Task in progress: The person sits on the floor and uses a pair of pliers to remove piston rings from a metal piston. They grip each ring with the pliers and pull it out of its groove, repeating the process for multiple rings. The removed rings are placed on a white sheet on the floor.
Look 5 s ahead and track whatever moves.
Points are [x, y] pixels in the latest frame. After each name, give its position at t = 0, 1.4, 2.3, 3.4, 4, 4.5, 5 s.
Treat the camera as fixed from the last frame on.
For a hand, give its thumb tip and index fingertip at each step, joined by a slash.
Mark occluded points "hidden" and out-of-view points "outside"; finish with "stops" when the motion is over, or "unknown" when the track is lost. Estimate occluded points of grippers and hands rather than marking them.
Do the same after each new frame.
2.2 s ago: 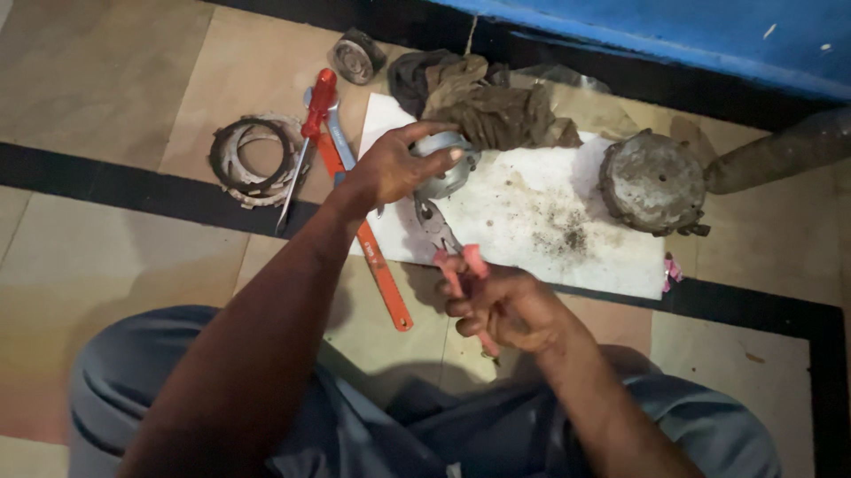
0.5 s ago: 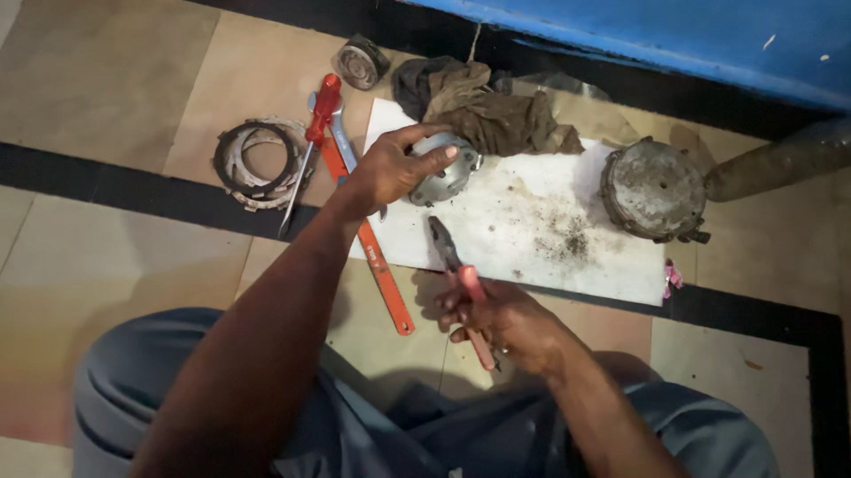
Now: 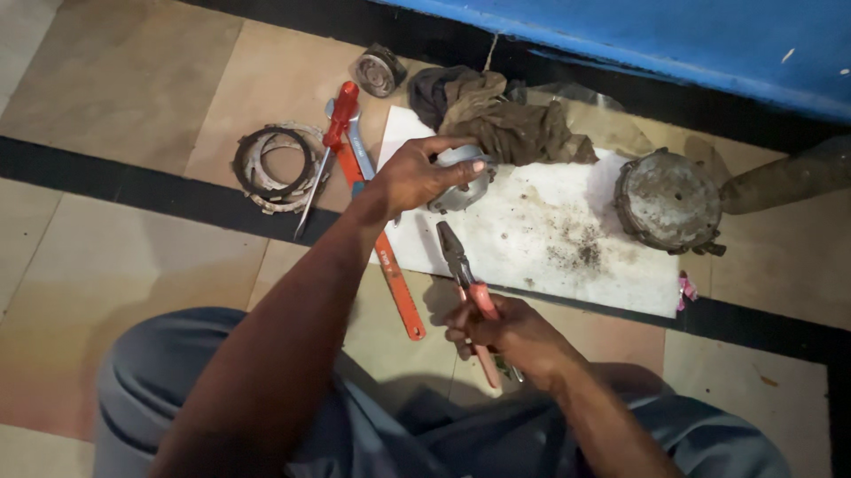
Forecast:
red-handled pliers: [467, 284] [462, 269] [456, 270] [466, 264] [481, 265] [471, 268] [469, 267]
left hand: [481, 171]/[470, 146] [481, 171]/[472, 146] [477, 169]/[470, 144] [471, 155]/[461, 138] stops
right hand: [464, 334]/[454, 328] [468, 305]/[455, 288] [460, 303]/[440, 290] [466, 302]/[458, 294] [485, 305]/[475, 278] [474, 301]/[468, 276] [479, 306]/[471, 274]

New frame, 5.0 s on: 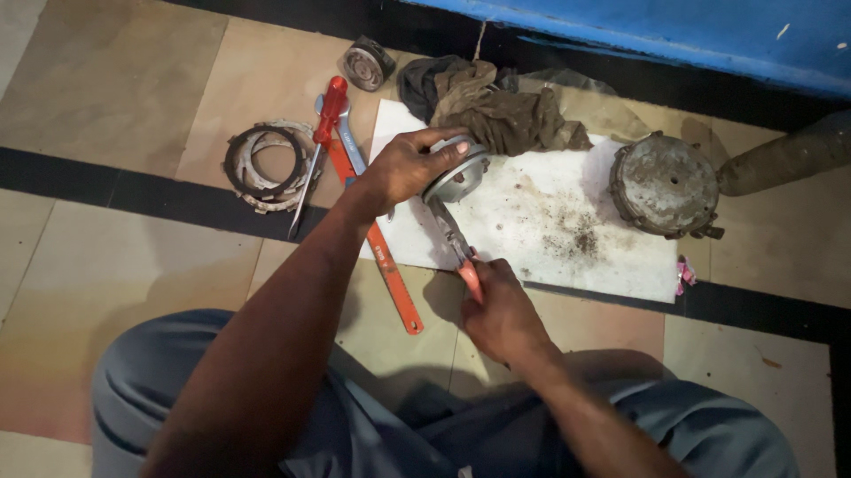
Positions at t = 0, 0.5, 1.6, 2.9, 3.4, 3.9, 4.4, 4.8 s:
left hand: [468, 150]/[464, 137] [467, 152]/[465, 141] [463, 142]/[458, 133] [462, 141]/[458, 132] [460, 142]/[455, 136] [466, 151]/[464, 139] [475, 160]/[471, 142] [484, 164]/[484, 142]
right hand: [476, 300]/[468, 269] [470, 315]/[468, 293] [471, 292]/[471, 261] [484, 314]/[470, 299] [490, 317]/[454, 284] [474, 315]/[450, 295] [470, 319]/[459, 291] [475, 315]/[455, 300]

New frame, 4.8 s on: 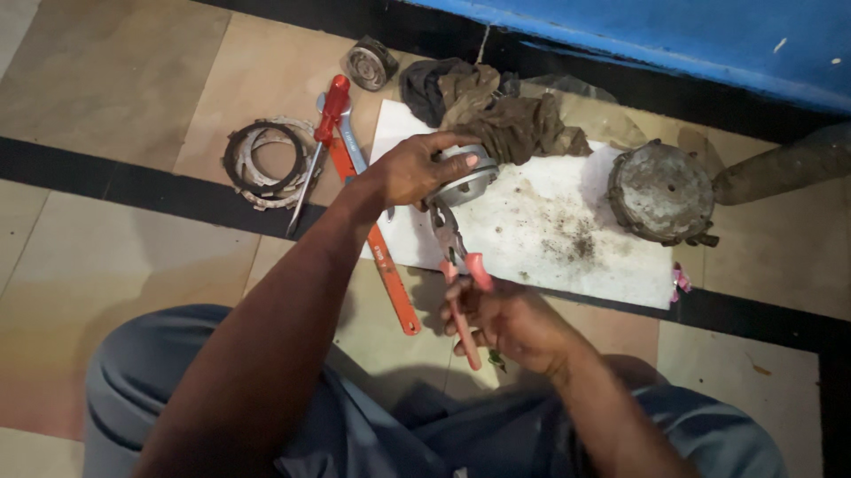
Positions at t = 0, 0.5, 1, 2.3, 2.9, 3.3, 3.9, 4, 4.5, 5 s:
round silver metal piston: [464, 174] [463, 170] [462, 169] [461, 165] [460, 167] [460, 167] [458, 169] [458, 168] [451, 163] [470, 199]
red-handled pliers: [460, 264] [459, 259] [460, 259] [464, 255] [463, 257] [464, 256] [464, 258] [476, 245] [525, 223] [547, 215]
left hand: [485, 159]/[485, 137] [482, 152]/[481, 133] [478, 152]/[475, 133] [471, 144]/[467, 135] [474, 143]/[470, 133] [475, 146]/[472, 131] [479, 142]/[473, 127] [464, 144]/[463, 133] [462, 143]/[444, 129] [446, 145]/[454, 177]
right hand: [473, 309]/[453, 295] [468, 306]/[454, 284] [464, 289]/[459, 295] [465, 290]/[464, 279] [466, 295]/[457, 274] [486, 295]/[464, 279] [466, 301]/[460, 293] [492, 287]/[488, 276] [517, 264]/[508, 253] [532, 220]/[544, 211]

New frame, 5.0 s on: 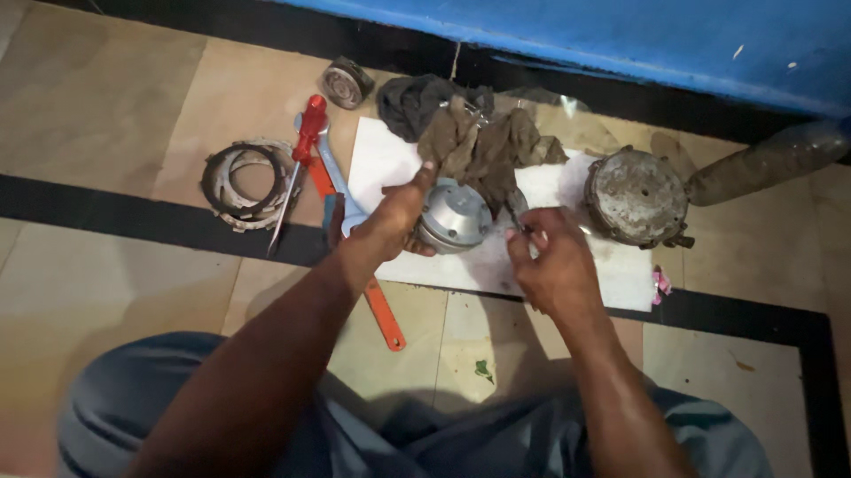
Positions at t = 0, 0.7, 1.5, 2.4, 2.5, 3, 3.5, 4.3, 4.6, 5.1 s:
red-handled pliers: [527, 231] [522, 203] stops
right hand: [513, 236]/[525, 227] [477, 238]/[485, 236] [474, 237]/[482, 235] [478, 242]/[496, 236] [478, 248]/[491, 237] [497, 249]/[514, 241] [477, 234]/[490, 246] [478, 238]/[486, 236] [472, 243]/[491, 238] [474, 243]/[494, 239]

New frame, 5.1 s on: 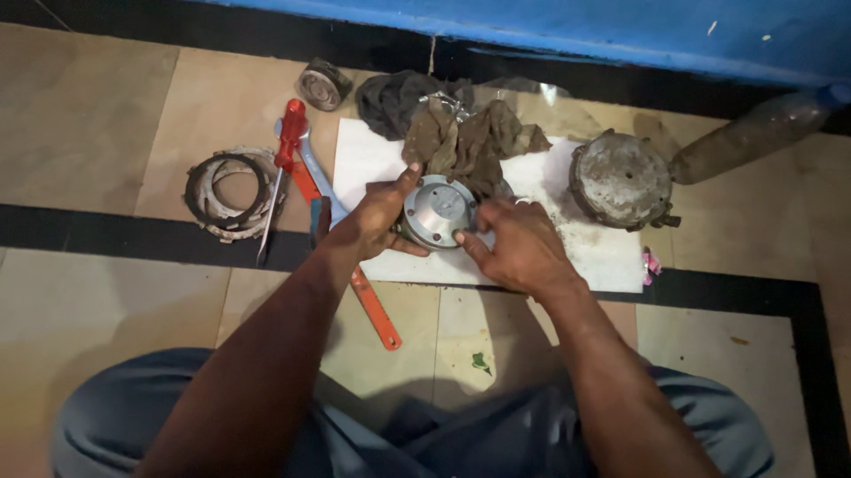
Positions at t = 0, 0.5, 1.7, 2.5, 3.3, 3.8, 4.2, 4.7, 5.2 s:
left hand: [416, 162]/[422, 188] [417, 161]/[428, 184] [433, 166]/[448, 191] [424, 157]/[442, 190] [427, 158]/[442, 184] stops
right hand: [464, 239]/[483, 233] [462, 235]/[481, 236] [485, 241]/[490, 230] [469, 229]/[481, 234] [478, 230]/[491, 216] [482, 231]/[494, 218] [479, 226]/[492, 227] stops

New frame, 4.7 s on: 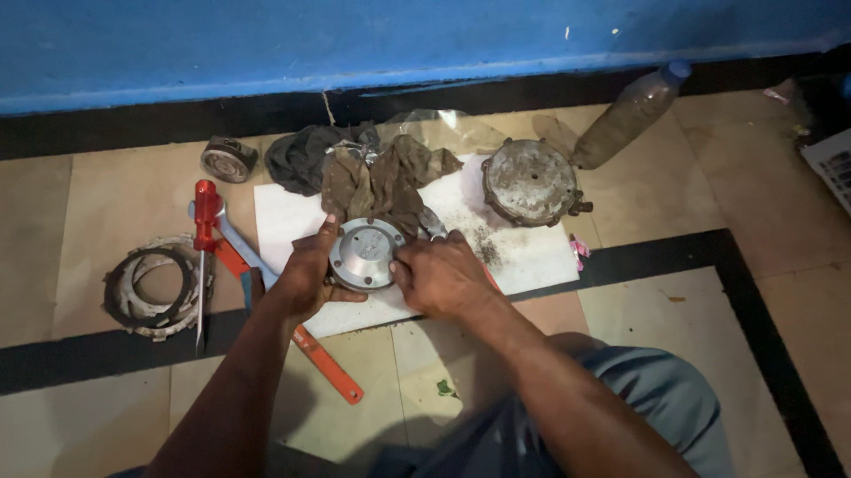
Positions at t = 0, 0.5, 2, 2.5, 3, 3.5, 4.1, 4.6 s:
round silver metal piston: [366, 255] [365, 254] [364, 251] [364, 254] [363, 254] [340, 221] [322, 221] [323, 228]
red-handled pliers: [444, 232] [444, 232] [444, 232] [444, 232] [444, 232] [444, 243] [419, 247] [435, 225]
left hand: [331, 215]/[350, 231] [330, 215]/[352, 230] [328, 212]/[352, 230] [329, 215]/[350, 231] [330, 214]/[356, 232] [355, 225]/[316, 198] [332, 213]/[301, 198] [330, 228]/[303, 205]
right hand: [394, 269]/[409, 267] [397, 271]/[407, 264] [394, 269]/[408, 266] [395, 271]/[403, 269] [389, 272]/[406, 270] [450, 292]/[458, 270] [456, 274]/[439, 238] [467, 264]/[452, 223]

